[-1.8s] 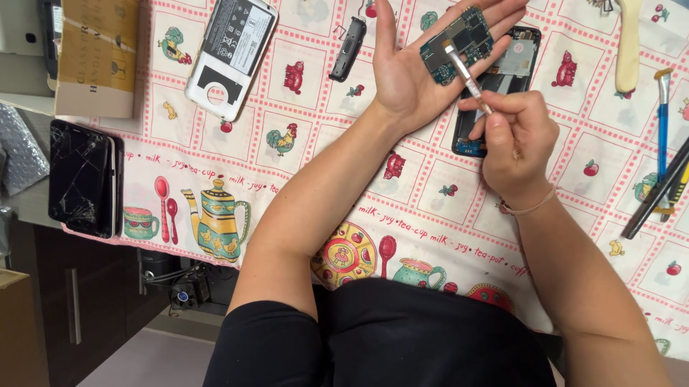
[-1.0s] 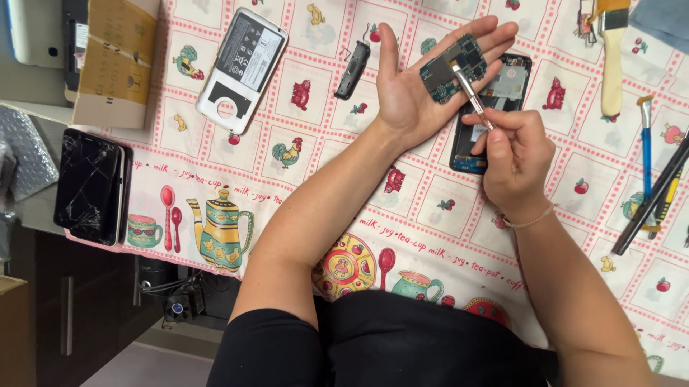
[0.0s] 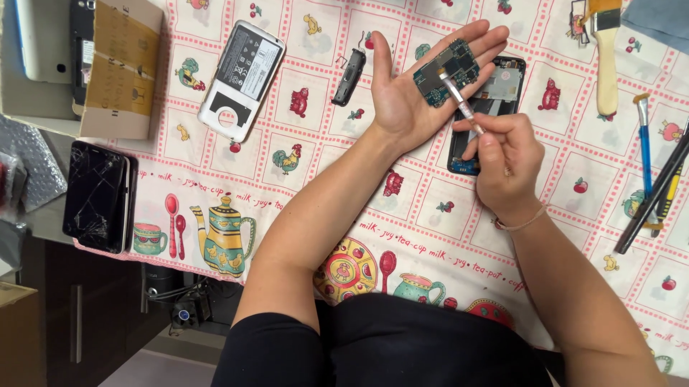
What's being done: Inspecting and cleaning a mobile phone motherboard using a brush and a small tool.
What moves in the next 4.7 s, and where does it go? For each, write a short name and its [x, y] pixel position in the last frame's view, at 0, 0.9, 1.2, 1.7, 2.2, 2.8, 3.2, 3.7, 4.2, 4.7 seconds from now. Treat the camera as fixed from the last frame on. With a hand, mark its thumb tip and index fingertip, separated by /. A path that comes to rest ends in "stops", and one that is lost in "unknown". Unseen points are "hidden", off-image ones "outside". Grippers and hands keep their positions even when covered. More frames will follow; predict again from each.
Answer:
small brush with clear pink handle: [475, 126] [487, 114] [494, 113] [470, 120] [461, 130] [488, 115] [498, 111] [470, 128] [461, 139] [478, 127]
left hand: [372, 30]/[485, 26] [372, 30]/[485, 27] [371, 32]/[486, 28] [370, 30]/[481, 26] [367, 31]/[476, 26] [367, 31]/[478, 29] [365, 32]/[476, 28] [364, 33]/[470, 25] [366, 34]/[461, 24] [368, 34]/[459, 30]
right hand: [487, 133]/[479, 126] [499, 127]/[492, 119] [511, 121]/[504, 114] [485, 134]/[477, 126] [474, 141]/[466, 133] [505, 123]/[497, 116] [511, 121]/[504, 114] [488, 133]/[479, 128] [478, 145]/[467, 138] [493, 134]/[482, 128]

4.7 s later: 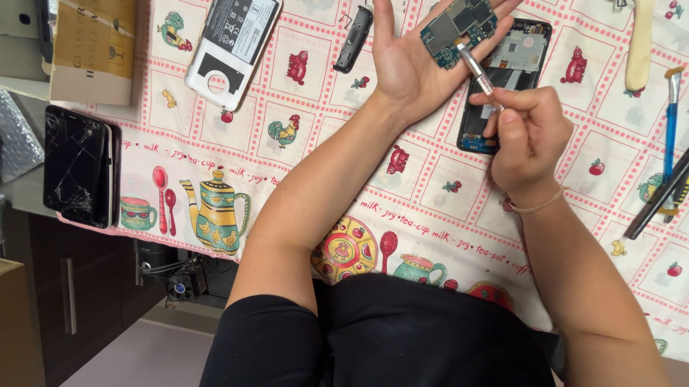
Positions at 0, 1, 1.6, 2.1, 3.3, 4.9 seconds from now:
phone motherboard: [459, 30] [453, 32] [456, 32] [459, 31] [461, 31] [467, 19]
small brush with clear pink handle: [494, 99] [490, 103] [504, 102] [510, 94] [575, 74] hidden
right hand: [510, 107]/[498, 101] [505, 113]/[493, 106] [529, 104]/[518, 99] [534, 101]/[524, 96] [577, 97]/[580, 88] unknown

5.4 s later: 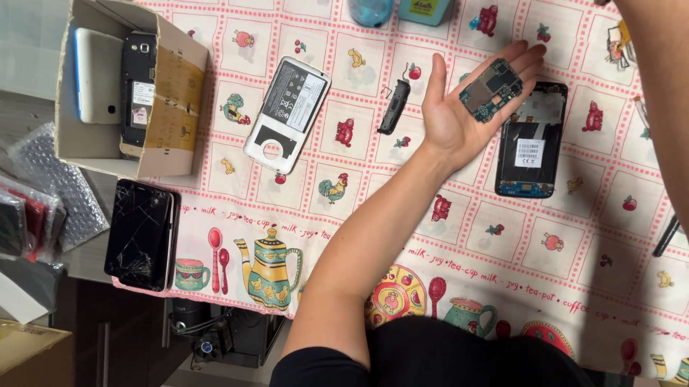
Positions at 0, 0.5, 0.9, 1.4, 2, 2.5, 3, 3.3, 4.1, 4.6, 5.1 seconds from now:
phone motherboard: [491, 90] [488, 93] [490, 100] [499, 103] [493, 98] [490, 101] [487, 102] [498, 105] [489, 104] [481, 101] [476, 102]
blue double-ended brush: hidden hidden [545, 137] [545, 137] [540, 146] [558, 133] [564, 132] [572, 128] [552, 138] [552, 145] [553, 146]
left hand: [436, 51]/[518, 49] [422, 57]/[519, 46] [424, 64]/[527, 56] [423, 69]/[538, 66] [423, 71]/[526, 66] [429, 66]/[511, 64] [428, 67]/[504, 66] [442, 67]/[520, 71] [430, 69]/[505, 74] [428, 68]/[493, 64] [430, 67]/[489, 65]

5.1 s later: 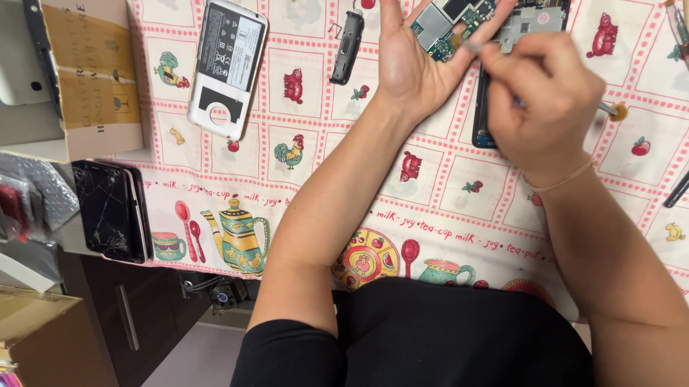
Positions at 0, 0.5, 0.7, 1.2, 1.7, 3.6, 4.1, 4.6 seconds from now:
phone motherboard: [452, 22] [455, 22] [457, 22] [451, 19] [455, 20] [451, 6] [466, 40] [458, 32]
blue double-ended brush: [537, 76] [545, 67] [543, 67] [547, 68] [523, 76] [642, 146] stops
long black-handled brush: [678, 190] [678, 190] [678, 190] [678, 190] [678, 190] hidden [595, 179] [528, 176]

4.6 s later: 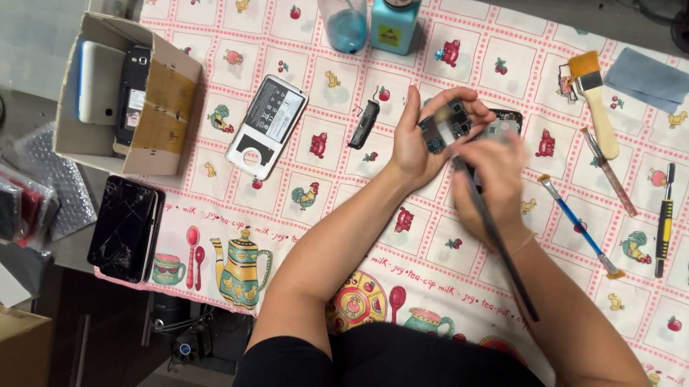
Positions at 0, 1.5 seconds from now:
long black-handled brush: [492, 224] [493, 196]
left hand: [407, 87]/[473, 93] [375, 86]/[462, 88]
right hand: [454, 171]/[456, 148] [463, 159]/[457, 154]

